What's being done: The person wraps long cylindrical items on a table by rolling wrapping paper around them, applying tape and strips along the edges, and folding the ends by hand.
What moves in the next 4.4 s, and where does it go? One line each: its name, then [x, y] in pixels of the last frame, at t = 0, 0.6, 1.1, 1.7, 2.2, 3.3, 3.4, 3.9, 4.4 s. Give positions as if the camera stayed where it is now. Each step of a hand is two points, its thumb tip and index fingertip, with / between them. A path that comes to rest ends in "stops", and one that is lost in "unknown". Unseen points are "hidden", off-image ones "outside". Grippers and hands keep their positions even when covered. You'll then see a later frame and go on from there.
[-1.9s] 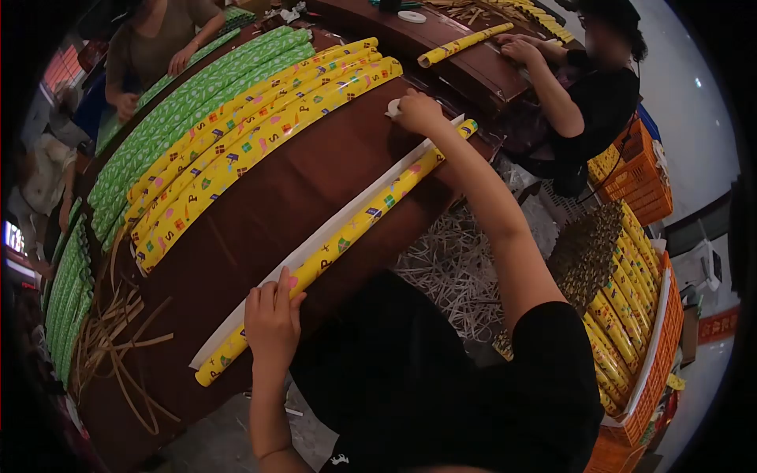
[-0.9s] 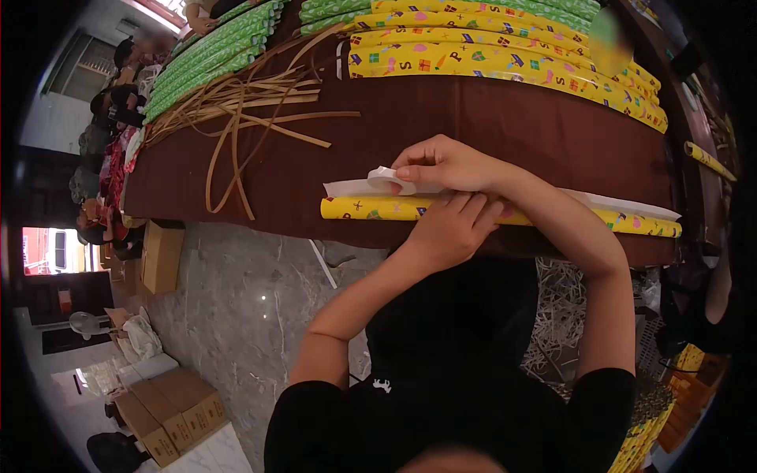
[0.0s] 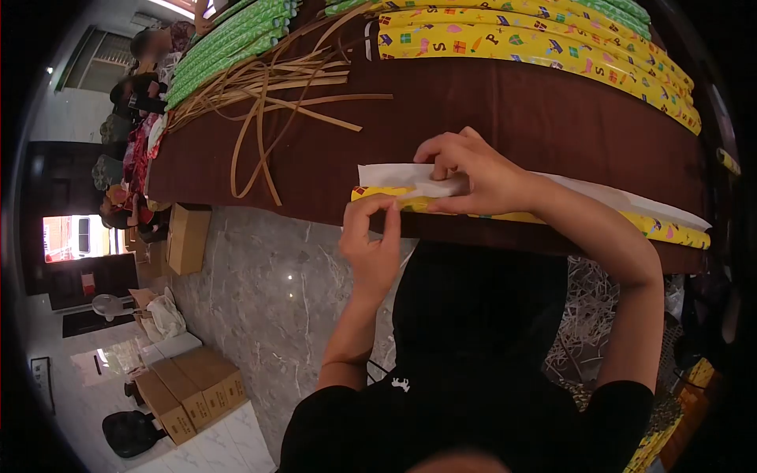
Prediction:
tube in yellow patterned wrapping paper: [526, 213] [527, 213] [528, 212] [528, 211] [531, 211] [595, 201] [596, 200] [576, 207] [539, 210]
white tape roll: [439, 184] [459, 180] [456, 172] [455, 165] [457, 164] [486, 170] [487, 171] [476, 167] [455, 158]
left hand: [395, 204]/[391, 201] [358, 178]/[339, 163] [359, 170]/[339, 155] [360, 169]/[347, 153] [361, 169]/[348, 151] [398, 181]/[394, 161] [414, 186]/[412, 167] [433, 189]/[425, 171] [441, 195]/[428, 177]
right hand: [434, 207]/[429, 181] [442, 191]/[440, 184] [439, 181]/[442, 175] [441, 178]/[445, 174] [446, 175]/[451, 173] [431, 180]/[444, 168] [430, 182]/[446, 169] [447, 194]/[456, 182] [439, 179]/[439, 165]

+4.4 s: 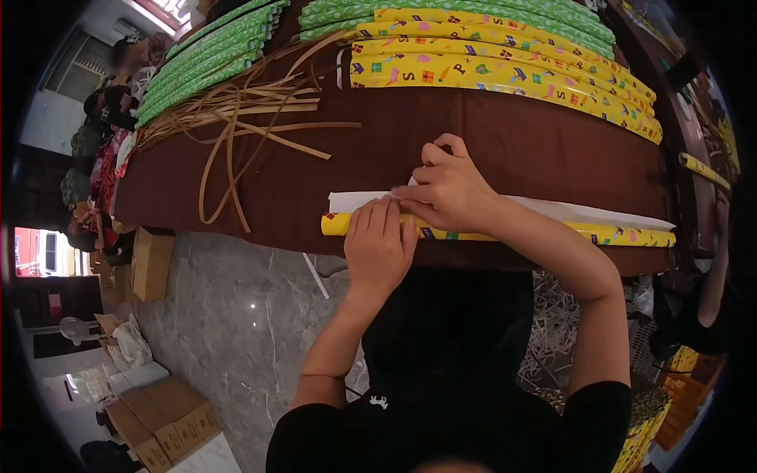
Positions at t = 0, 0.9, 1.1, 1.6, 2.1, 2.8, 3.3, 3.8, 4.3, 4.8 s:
white tape roll: [423, 184] [560, 210] [561, 211] [564, 204] [562, 213] [553, 210] stops
left hand: [408, 220]/[396, 203] [405, 221]/[399, 202] [412, 225]/[403, 206] [440, 228]/[439, 209] [443, 226]/[439, 209] [443, 228]/[436, 211] [442, 228]/[435, 212] [443, 228]/[435, 212] [470, 230]/[462, 208] [533, 232]/[529, 212]
right hand: [407, 205]/[407, 191] [542, 203]/[558, 190] [542, 203]/[558, 191] [541, 195]/[558, 182] [544, 206]/[557, 192] [538, 203]/[551, 189] [536, 200]/[549, 182] stops

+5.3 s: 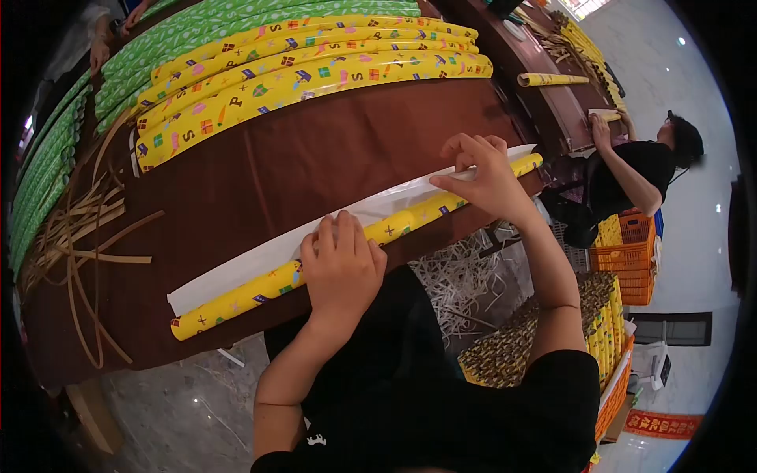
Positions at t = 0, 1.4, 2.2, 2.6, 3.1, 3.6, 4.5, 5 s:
tube in yellow patterned wrapping paper: [367, 239] [377, 233] [403, 220] [408, 220] [408, 221] [379, 235] [335, 253] [341, 250]
white tape roll: [462, 174] [443, 176] [499, 158] [494, 158] [492, 159] [462, 172] [416, 188] [483, 168]
left hand: [367, 243]/[350, 222] [444, 208]/[427, 183] [438, 207]/[421, 186] [436, 207]/[421, 187] [441, 219]/[432, 200] [392, 240]/[387, 220] [407, 220]/[392, 200] [403, 222]/[387, 199]
right hand: [437, 183]/[448, 158] [425, 177]/[441, 156] [478, 164]/[495, 142] [474, 161]/[492, 141] [472, 162]/[491, 146] [442, 174]/[464, 154] [394, 190]/[416, 165] [464, 174]/[483, 156]

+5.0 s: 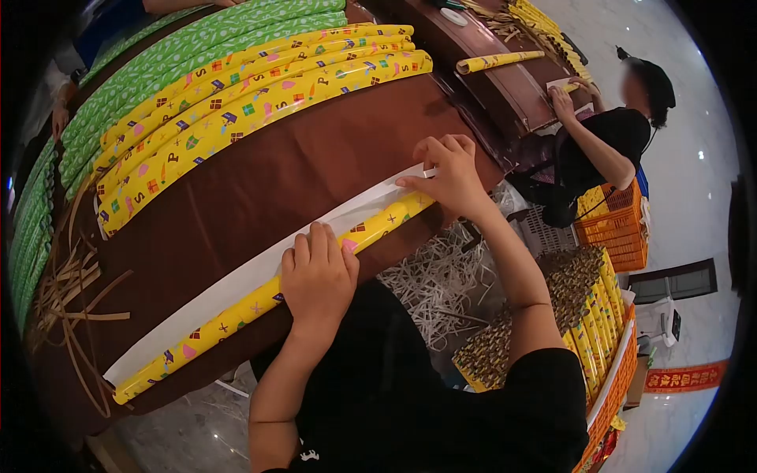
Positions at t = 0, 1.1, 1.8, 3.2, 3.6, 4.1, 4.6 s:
tube in yellow patterned wrapping paper: [286, 285] [297, 278] [315, 265] [318, 256] stops
white tape roll: [423, 173] [410, 175] [459, 162] [453, 159] [461, 155] [449, 159] [448, 161]
left hand: [343, 247]/[323, 227] [386, 229]/[365, 219] [408, 211]/[395, 197] [427, 167]/[413, 156] [429, 164]/[424, 163] stops
right hand: [404, 183]/[421, 160] [392, 182]/[408, 156] [440, 169]/[450, 142] [441, 166]/[451, 141] [451, 164]/[461, 148] [441, 168]/[437, 160] [441, 170]/[445, 166]

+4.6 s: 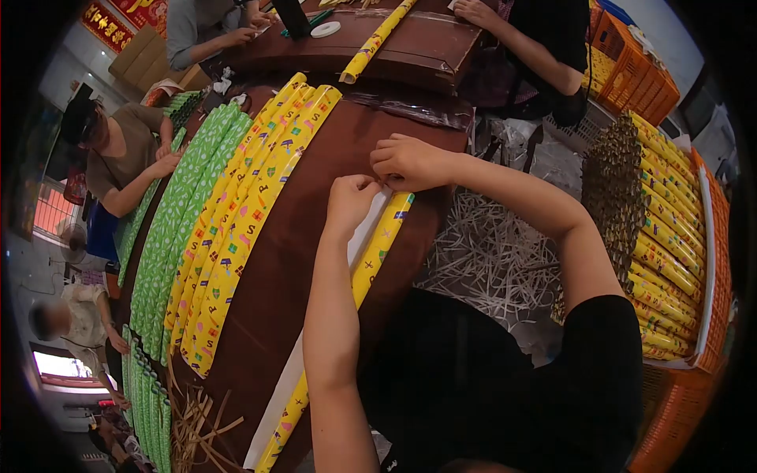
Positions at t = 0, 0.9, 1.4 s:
white tape roll: [390, 174] [391, 172] [370, 142]
right hand: [391, 185]/[391, 181] [394, 184]/[383, 175] [372, 156]/[354, 131]

